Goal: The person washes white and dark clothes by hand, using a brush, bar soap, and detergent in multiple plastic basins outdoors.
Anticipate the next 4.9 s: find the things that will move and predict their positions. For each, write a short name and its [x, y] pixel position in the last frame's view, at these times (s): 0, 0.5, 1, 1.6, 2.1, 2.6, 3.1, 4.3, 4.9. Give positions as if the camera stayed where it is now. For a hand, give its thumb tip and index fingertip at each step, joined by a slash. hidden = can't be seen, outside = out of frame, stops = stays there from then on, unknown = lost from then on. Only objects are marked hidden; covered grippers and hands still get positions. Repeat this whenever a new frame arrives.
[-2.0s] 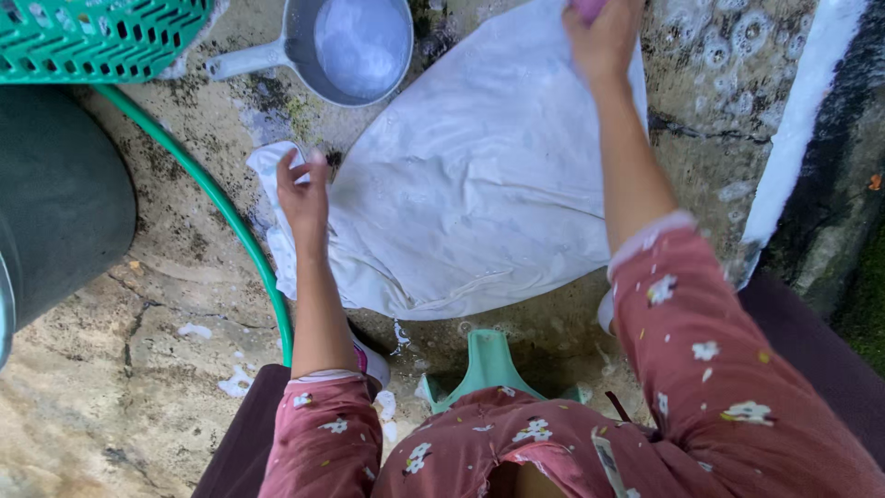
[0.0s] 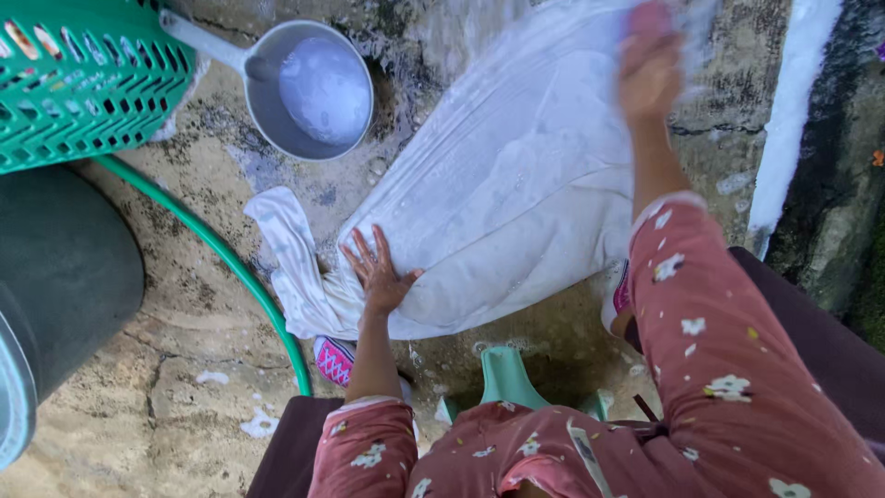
white patterned garment: [498, 194] [498, 182] [504, 194] [502, 206] [522, 231] [508, 233] [532, 230] [485, 397] outside
purple scrub brush: [647, 22] outside [658, 82] [692, 24] [549, 228] [525, 212] [643, 221] outside outside
left hand: [425, 274]/[374, 228] [428, 274]/[378, 227] [424, 279]/[374, 230] [379, 275]/[369, 279] [423, 309]/[422, 298] [423, 306]/[423, 294] [455, 307]/[443, 295] [468, 411]/[477, 368] outside
right hand: [614, 57]/[596, 33] [551, 33]/[556, 15] [631, 99]/[663, 81] [657, 26]/[694, 6] [542, 238]/[537, 230] [542, 203]/[537, 188] [626, 215]/[646, 186] [488, 392]/[512, 378] outside

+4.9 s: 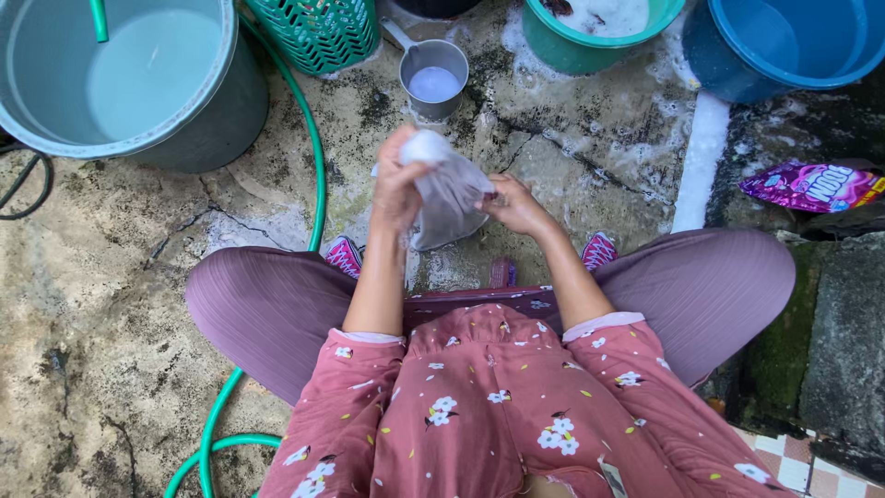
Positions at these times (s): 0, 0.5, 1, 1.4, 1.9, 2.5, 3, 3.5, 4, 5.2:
white patterned garment: [445, 191] [462, 209] [461, 203] [442, 241] [465, 203] [433, 194] [469, 237] [472, 226] [472, 200] [451, 209]
left hand: [440, 170]/[434, 147] [445, 171]/[470, 182] [469, 157]/[460, 125] [485, 193]/[473, 192] [470, 186]/[458, 130] [358, 121]/[363, 108] [489, 183]/[493, 192] [469, 182]/[475, 178] [461, 168]/[468, 154] [399, 162]/[410, 157]
right hand: [473, 215]/[469, 192] [472, 176]/[476, 187] [491, 175]/[488, 173] [485, 142]/[487, 128] [486, 156]/[483, 154] [467, 220]/[468, 211] [497, 168]/[498, 173] [486, 232]/[489, 205] [495, 191]/[487, 186] [477, 210]/[466, 199]

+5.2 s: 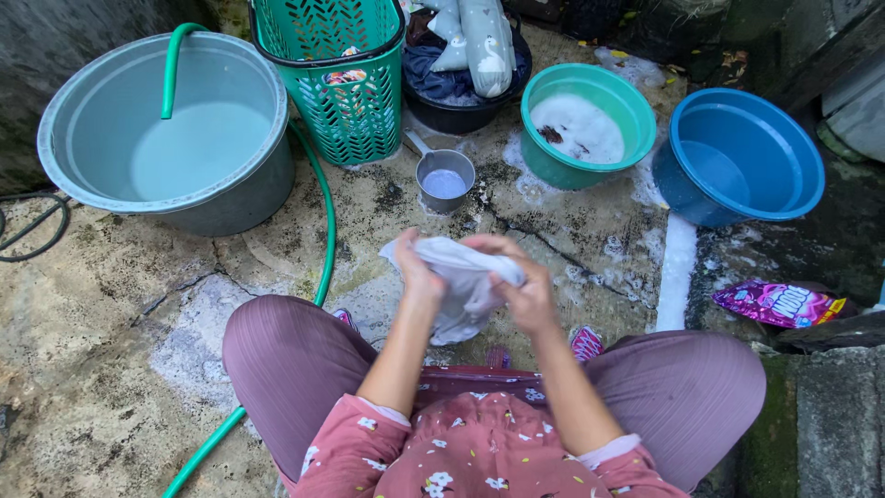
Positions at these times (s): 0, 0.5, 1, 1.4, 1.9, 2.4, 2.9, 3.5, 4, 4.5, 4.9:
white patterned garment: [459, 281] [462, 302] [429, 266] [468, 277] [464, 255] [478, 281] [464, 297] [452, 286] [444, 269] [468, 260] [465, 274]
left hand: [416, 238]/[426, 235] [495, 280]/[482, 277] [398, 211]/[400, 202] [460, 261]/[472, 261] [387, 206]/[411, 199] [464, 241]/[463, 245] [454, 283]/[448, 263] [430, 301]/[422, 290] [417, 239]/[417, 248] [463, 228]/[462, 226] [451, 221]/[440, 205]
right hand: [485, 282]/[476, 272] [492, 246]/[495, 250] [466, 295]/[468, 301] [479, 263]/[475, 264] [527, 243]/[526, 229] [517, 245]/[518, 241] [526, 240]/[519, 236] [477, 298]/[497, 284] [440, 258]/[453, 253] [480, 207]/[498, 224] [478, 248]/[495, 243]

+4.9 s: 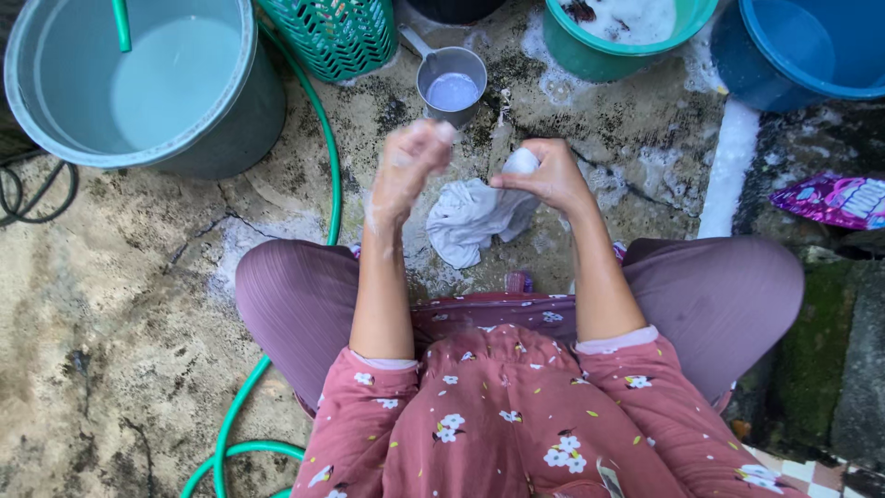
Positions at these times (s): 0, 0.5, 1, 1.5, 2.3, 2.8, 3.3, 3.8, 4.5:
white patterned garment: [477, 214] [477, 190] [467, 197] [488, 216] [490, 200] [483, 228] [419, 184] [484, 221] [451, 158]
left hand: [454, 152]/[439, 130] [488, 159]/[480, 147] [445, 148]/[468, 153] [497, 193]/[494, 162] [453, 163]/[485, 166] [494, 207]/[482, 185] [326, 115]/[325, 94] [483, 165]/[492, 177] [360, 78]/[386, 84]
right hand: [491, 182]/[512, 172] [487, 216]/[488, 186] [438, 211]/[447, 188] [491, 192]/[501, 161] [468, 190]/[474, 167] [495, 192]/[518, 181] [476, 215]/[475, 208] [510, 161]/[507, 163] [505, 173]/[500, 136]

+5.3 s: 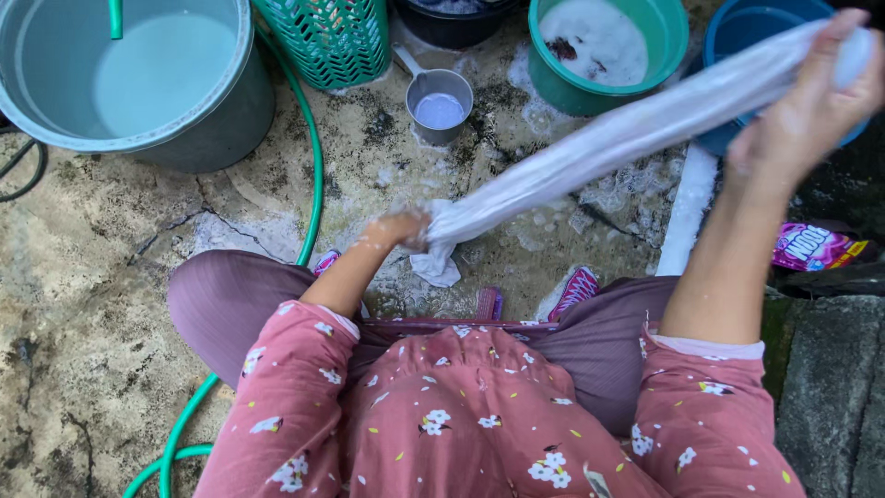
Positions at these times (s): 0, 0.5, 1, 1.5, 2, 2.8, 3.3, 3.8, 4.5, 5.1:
white patterned garment: [615, 138] [580, 138] [527, 134] [490, 139] [635, 116] [463, 134] [477, 108] [447, 119] [459, 109] outside
left hand: [433, 253]/[425, 228] [338, 128]/[327, 120] [236, 49]/[226, 49] [493, 119]/[492, 98] [543, 147]/[550, 128] [460, 58]/[480, 46] [523, 186]/[521, 147] [462, 98]/[473, 67] [449, 136]/[441, 118] [297, 2]/outside
right hand: [836, 23]/[813, 63] [845, 68]/[858, 63] [775, 66]/[860, 20] [491, 127]/[506, 90] [747, 51]/outside [462, 157]/[473, 116] [480, 97]/[496, 89] [476, 138]/[499, 97] [454, 128]/[479, 82] outside

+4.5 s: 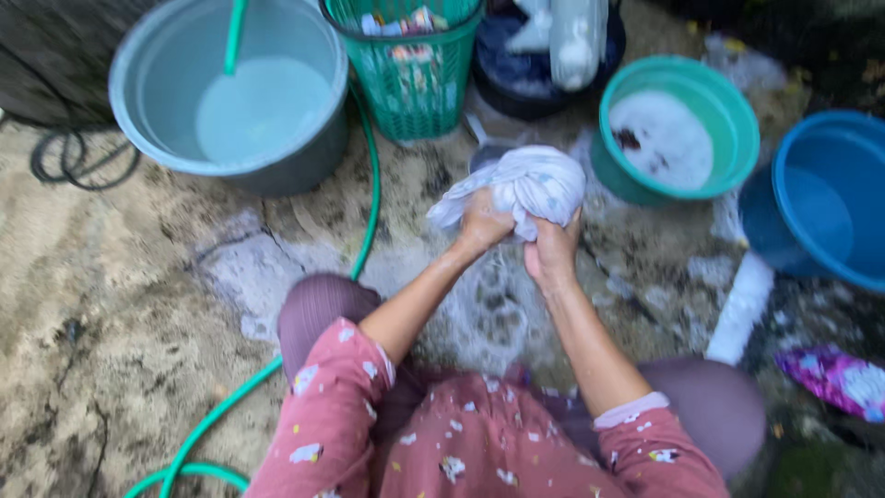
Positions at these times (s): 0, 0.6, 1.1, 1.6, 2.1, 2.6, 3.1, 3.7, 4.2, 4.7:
white patterned garment: [523, 187] [403, 61] [403, 61] [403, 61] [403, 61] hidden hidden hidden hidden hidden
green plastic basin: [675, 133] [675, 133] [668, 140] [670, 152] [631, 241] [580, 299] stops
dark red-brown garment: [628, 140] [628, 140] [628, 140] [628, 140] [589, 269] [584, 328] [676, 283] [575, 313] [705, 281] [748, 226]
left hand: [517, 214]/[511, 196] [403, 82]/[386, 29] [535, 156]/[544, 101] [585, 224]/[602, 206] [545, 326]/[564, 306] [543, 345]/[538, 308] [566, 259]/[570, 266] [516, 325]/[513, 323] [518, 328]/[523, 310] [508, 352]/[510, 348]
right hand: [526, 210]/[556, 174] [410, 78]/[434, 9] [619, 213]/[643, 184] [613, 220]/[619, 220] [553, 317]/[558, 313] [565, 316]/[571, 323] [669, 252]/[679, 256] [533, 375]/[536, 353] [727, 344]/[738, 334] [768, 307]/[793, 284]

